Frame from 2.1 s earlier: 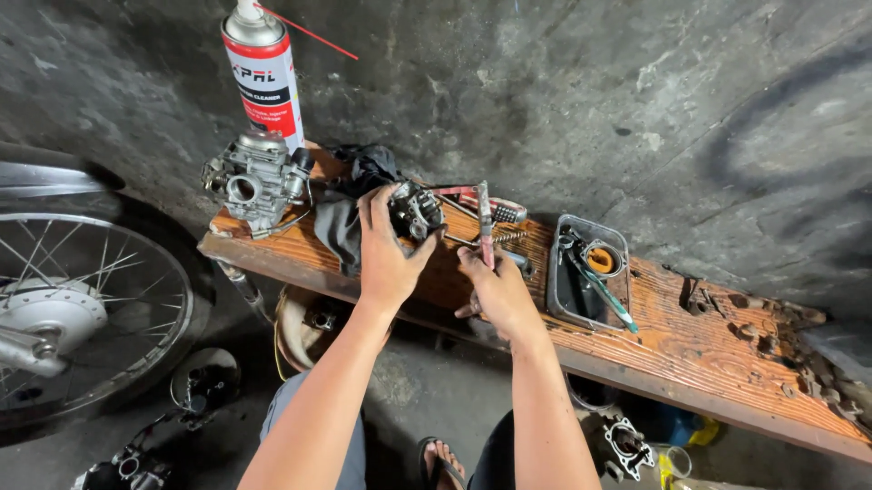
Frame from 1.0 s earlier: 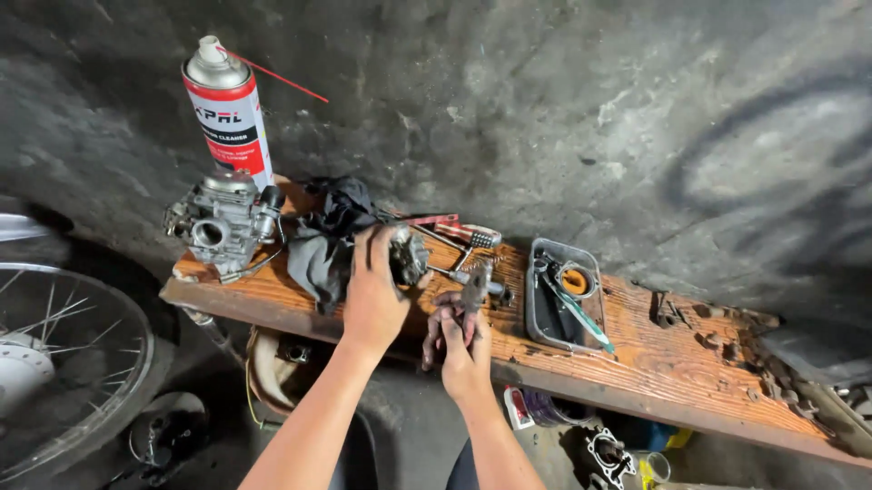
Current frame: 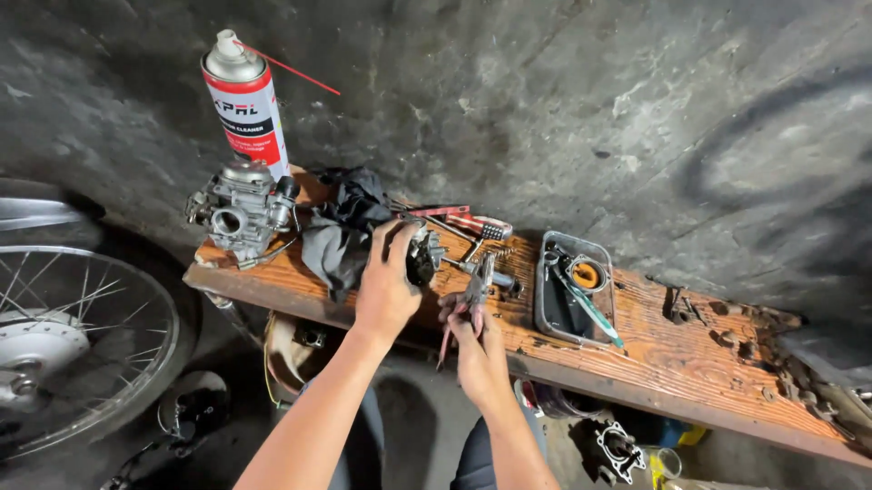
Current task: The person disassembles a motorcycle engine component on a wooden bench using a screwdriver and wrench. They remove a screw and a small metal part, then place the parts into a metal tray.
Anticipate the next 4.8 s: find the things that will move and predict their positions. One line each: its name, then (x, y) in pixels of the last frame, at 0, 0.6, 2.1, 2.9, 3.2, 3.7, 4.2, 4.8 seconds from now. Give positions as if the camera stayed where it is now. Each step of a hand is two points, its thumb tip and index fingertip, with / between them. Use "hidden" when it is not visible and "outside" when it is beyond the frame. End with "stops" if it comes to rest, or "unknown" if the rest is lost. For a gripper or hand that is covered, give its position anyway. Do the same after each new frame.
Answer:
small carburetor body: (422, 255) (436, 262) (435, 261) (430, 261) (432, 239) (440, 226) (438, 240) (410, 242)
red-handled pliers: (474, 297) (476, 298) (465, 315) (468, 301) (466, 293) (475, 282) (473, 285) (475, 311)
left hand: (422, 277)/(416, 230) (445, 275)/(442, 236) (423, 267)/(455, 251) (464, 282)/(438, 223) (464, 246)/(416, 180) (457, 237)/(423, 194) (451, 208)/(415, 213) (439, 256)/(409, 235)
right hand: (456, 317)/(451, 318) (459, 315)/(460, 324) (446, 322)/(445, 348) (439, 333)/(451, 319) (442, 319)/(448, 304) (453, 305)/(455, 292) (450, 307)/(450, 294) (450, 318)/(451, 306)

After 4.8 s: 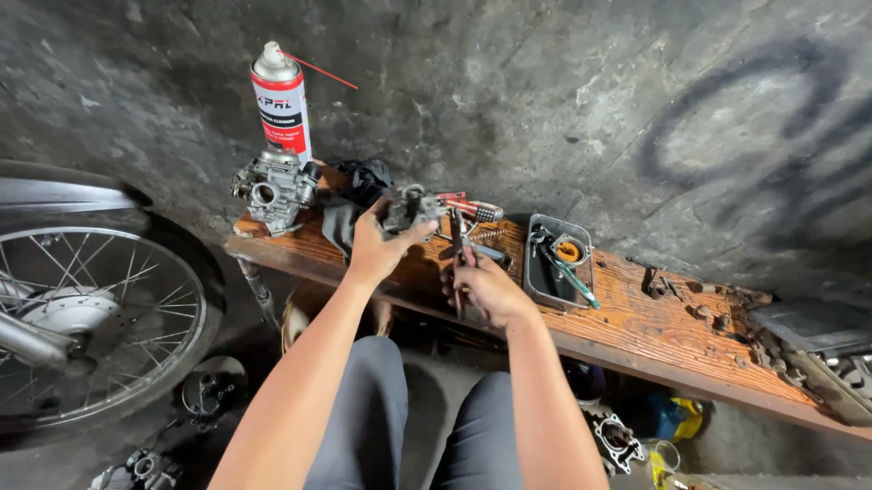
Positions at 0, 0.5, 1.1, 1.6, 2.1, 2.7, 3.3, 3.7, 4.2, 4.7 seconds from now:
small carburetor body: (410, 212) (404, 224) (408, 225) (409, 229) (410, 233) (408, 231) (413, 237) stops
red-handled pliers: (459, 249) (435, 193) (422, 190) (410, 187) stops
left hand: (434, 222)/(410, 208) (419, 231)/(404, 217) (419, 238)/(400, 218) (427, 247)/(398, 210) (426, 257)/(398, 209) (424, 256)/(401, 206) (424, 265)/(417, 203) stops
right hand: (445, 279)/(445, 270) (449, 225)/(458, 199) (423, 203)/(425, 190) (443, 207)/(437, 193) (467, 234)/(460, 236) (453, 227)/(444, 229) (448, 244)/(448, 245) (445, 247)/(448, 248) (448, 248)/(450, 245) (451, 253)/(448, 240)

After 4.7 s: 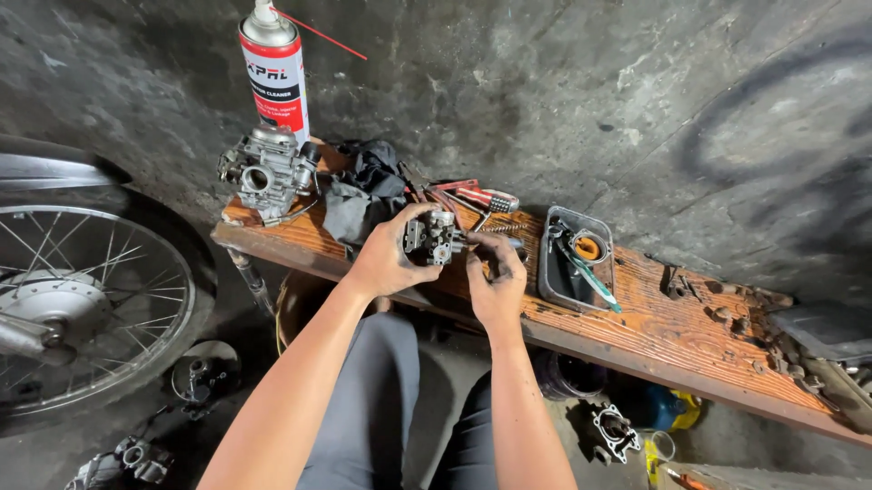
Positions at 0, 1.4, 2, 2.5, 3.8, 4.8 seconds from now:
small carburetor body: (432, 237) (436, 237) (435, 234) (434, 233) (438, 224) (419, 197)
small screw: (465, 241) (466, 238) (474, 237) (535, 243) hidden hidden
left hand: (442, 271)/(441, 208) (444, 270)/(441, 208) (443, 271)/(439, 209) (444, 270)/(437, 209) (448, 258)/(410, 209) (427, 227)/(421, 170)
right hand: (471, 251)/(469, 238) (473, 248)/(471, 240) (483, 243)/(481, 236) (542, 244)/(543, 244) (473, 267)/(472, 247) (486, 265)/(477, 258)

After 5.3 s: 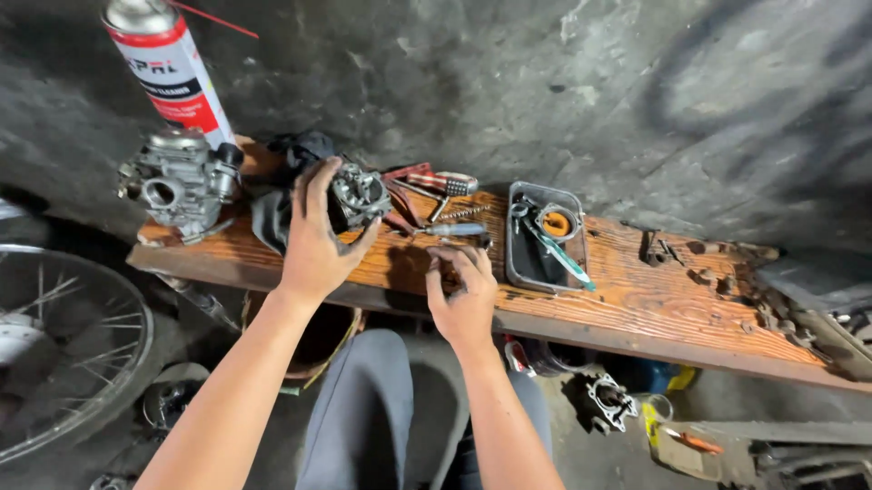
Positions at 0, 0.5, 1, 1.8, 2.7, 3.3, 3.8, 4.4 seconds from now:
teal toothbrush: (561, 256) (561, 256) (556, 250) (553, 237) (566, 259) (572, 265) stops
left hand: (374, 218)/(340, 160) (436, 263)/(437, 233) (426, 252)/(429, 230) (431, 253)/(433, 236) (430, 252)/(433, 239) (447, 261)/(446, 242) (498, 254)/(503, 229) (491, 251)/(494, 220)
right hand: (441, 261)/(429, 256) (453, 263)/(442, 253) (571, 262)/(568, 254) (572, 258)/(560, 248) (575, 275)/(578, 266) (581, 285)/(580, 272) stops

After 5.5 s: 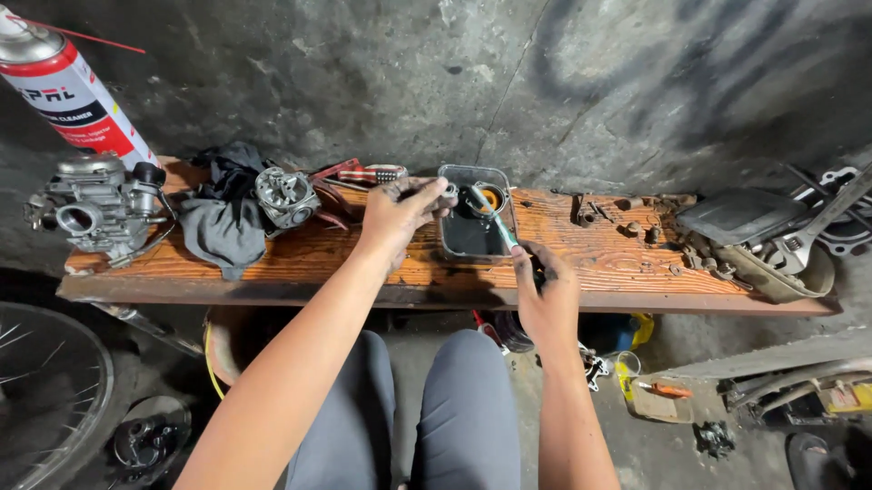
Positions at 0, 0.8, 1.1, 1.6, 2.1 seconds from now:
teal toothbrush: (504, 231) (490, 218) (483, 218) (483, 222) (513, 210)
small metal cap: (448, 192) (452, 190) (456, 186) (463, 182) (465, 183)
left hand: (448, 183)/(442, 184) (464, 184)/(458, 190) stops
right hand: (522, 248)/(516, 243) (498, 251)/(500, 231) (492, 251)/(492, 229) (489, 255)/(493, 231) (522, 242)/(525, 226)

